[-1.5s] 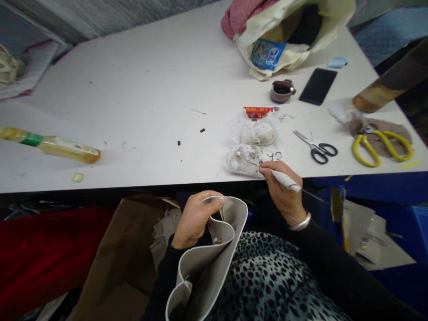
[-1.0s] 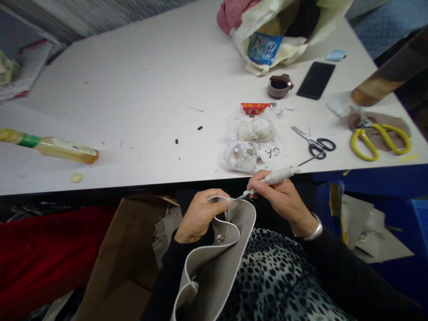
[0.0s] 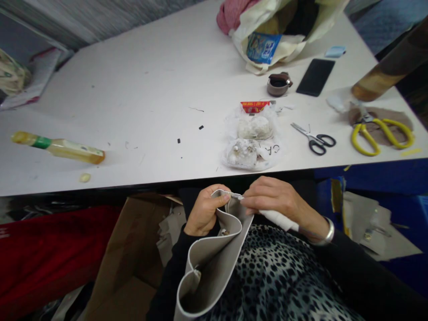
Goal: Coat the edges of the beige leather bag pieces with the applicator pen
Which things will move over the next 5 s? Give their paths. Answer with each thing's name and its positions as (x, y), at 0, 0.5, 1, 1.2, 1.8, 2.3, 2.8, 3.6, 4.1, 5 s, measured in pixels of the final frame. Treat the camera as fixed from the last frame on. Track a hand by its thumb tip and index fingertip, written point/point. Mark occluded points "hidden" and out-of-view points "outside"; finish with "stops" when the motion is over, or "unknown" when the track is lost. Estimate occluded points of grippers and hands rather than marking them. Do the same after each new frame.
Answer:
white applicator pen: (278, 218) (312, 215) (301, 227) (296, 232) (230, 215) (230, 224) (223, 224) (224, 221) (223, 224) (219, 258)
beige leather bag body: (214, 257) (221, 273) (208, 293) (166, 320) (145, 256) (156, 270) (180, 231) (183, 230) (188, 237) (179, 304)
left hand: (234, 195)/(230, 197) (235, 202)/(232, 205) (216, 210)/(211, 212) (149, 218)/(145, 221) (62, 295)/(49, 310) (102, 315)/outside (148, 248)/(148, 249) (148, 255)/(153, 250) (140, 267)/(154, 252) (195, 268)/(203, 229)
right hand: (248, 211)/(241, 209) (281, 194)/(268, 183) (272, 208)/(263, 203) (263, 212)/(262, 207) (209, 223)/(223, 206) (209, 222)/(215, 220) (216, 220)/(219, 218) (217, 218)/(217, 213) (217, 218)/(216, 213) (204, 244)/(197, 249)

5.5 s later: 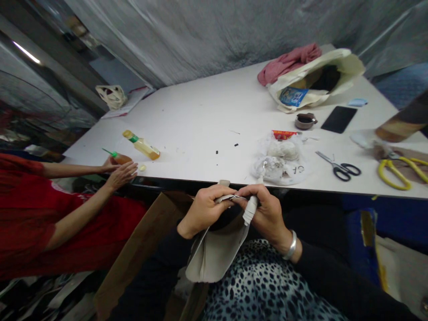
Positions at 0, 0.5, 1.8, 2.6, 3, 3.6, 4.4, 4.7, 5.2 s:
white applicator pen: (251, 209) (332, 191) (300, 176) (303, 179) (302, 180) (310, 178) (308, 173) (301, 175) (296, 180)
beige leather bag body: (219, 243) hidden (256, 232) (260, 238) (261, 237) (254, 229) (254, 231) stops
right hand: (238, 200)/(241, 197) (310, 174)/(299, 166) (282, 169)/(282, 171) (285, 178)/(283, 189) (283, 180)/(282, 191) (291, 170)/(288, 171) (288, 171)/(285, 176) (281, 175)/(278, 185) (276, 181)/(274, 186)

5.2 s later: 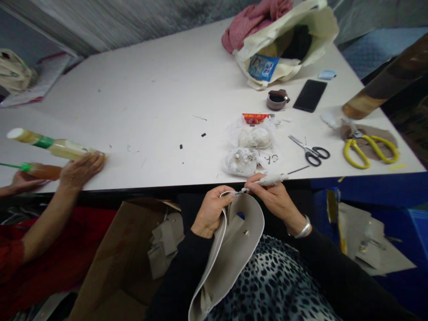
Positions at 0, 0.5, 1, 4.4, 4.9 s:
white applicator pen: (270, 180) (277, 219) (270, 215) (156, 183) (160, 183)
beige leather bag body: (230, 251) (228, 252) (230, 260) hidden hidden
right hand: (248, 185)/(247, 189) (250, 210)/(243, 205) (252, 200)/(249, 195) (148, 190)/(150, 178) unknown

